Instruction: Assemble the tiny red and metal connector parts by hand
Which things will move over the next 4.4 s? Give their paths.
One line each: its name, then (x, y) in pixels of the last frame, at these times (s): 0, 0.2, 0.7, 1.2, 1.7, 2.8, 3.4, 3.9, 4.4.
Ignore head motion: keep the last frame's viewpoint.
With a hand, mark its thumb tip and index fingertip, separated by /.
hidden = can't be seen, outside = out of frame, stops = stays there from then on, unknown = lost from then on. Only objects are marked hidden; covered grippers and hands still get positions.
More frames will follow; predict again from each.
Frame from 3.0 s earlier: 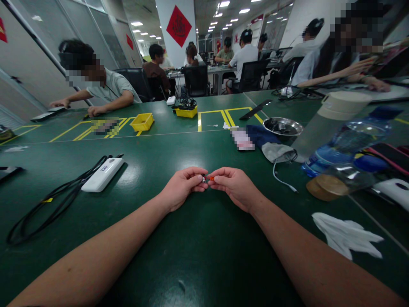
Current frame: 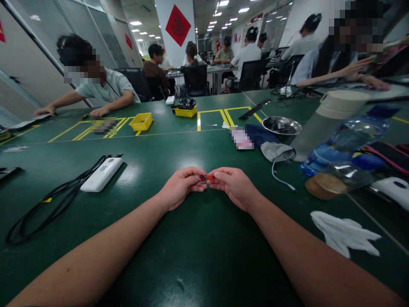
left hand: (203, 178)/(206, 175) (203, 179)/(206, 175) (204, 180)/(205, 176) (204, 181)/(206, 175) (204, 181)/(207, 174) (207, 182)/(208, 174) (207, 185)/(207, 179) stops
right hand: (213, 174)/(210, 176) (213, 176)/(210, 176) (210, 182)/(210, 178) (210, 179)/(211, 178) (211, 180)/(210, 177) (211, 181)/(210, 178) (218, 180)/(211, 175) (212, 182)/(209, 175) (215, 182)/(208, 175)

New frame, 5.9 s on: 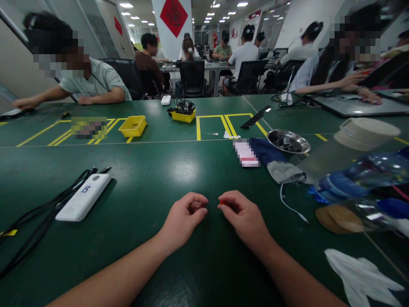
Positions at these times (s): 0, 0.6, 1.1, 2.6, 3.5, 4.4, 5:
right hand: (223, 206)/(220, 202) (221, 211)/(214, 204) (221, 213)/(213, 205) (222, 214)/(213, 209) (219, 215)/(211, 210) (220, 212)/(214, 212) (219, 212)/(216, 210)

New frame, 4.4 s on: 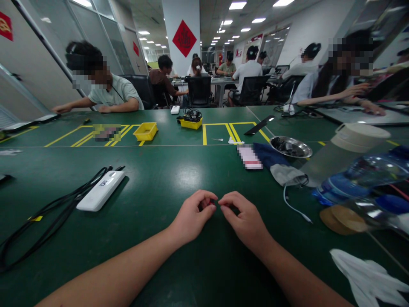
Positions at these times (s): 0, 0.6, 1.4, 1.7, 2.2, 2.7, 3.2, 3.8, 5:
right hand: (225, 207)/(219, 206) (225, 206)/(221, 204) (223, 208)/(218, 203) (223, 209)/(218, 204) (224, 208)/(219, 203) (224, 207)/(220, 202) (223, 207)/(221, 200) (225, 207)/(222, 204) (223, 205)/(223, 196)

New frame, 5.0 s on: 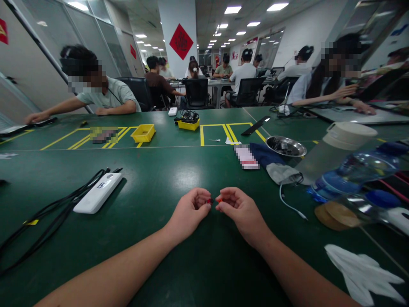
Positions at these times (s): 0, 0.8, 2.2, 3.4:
right hand: (220, 204)/(220, 195) (217, 208)/(216, 203) stops

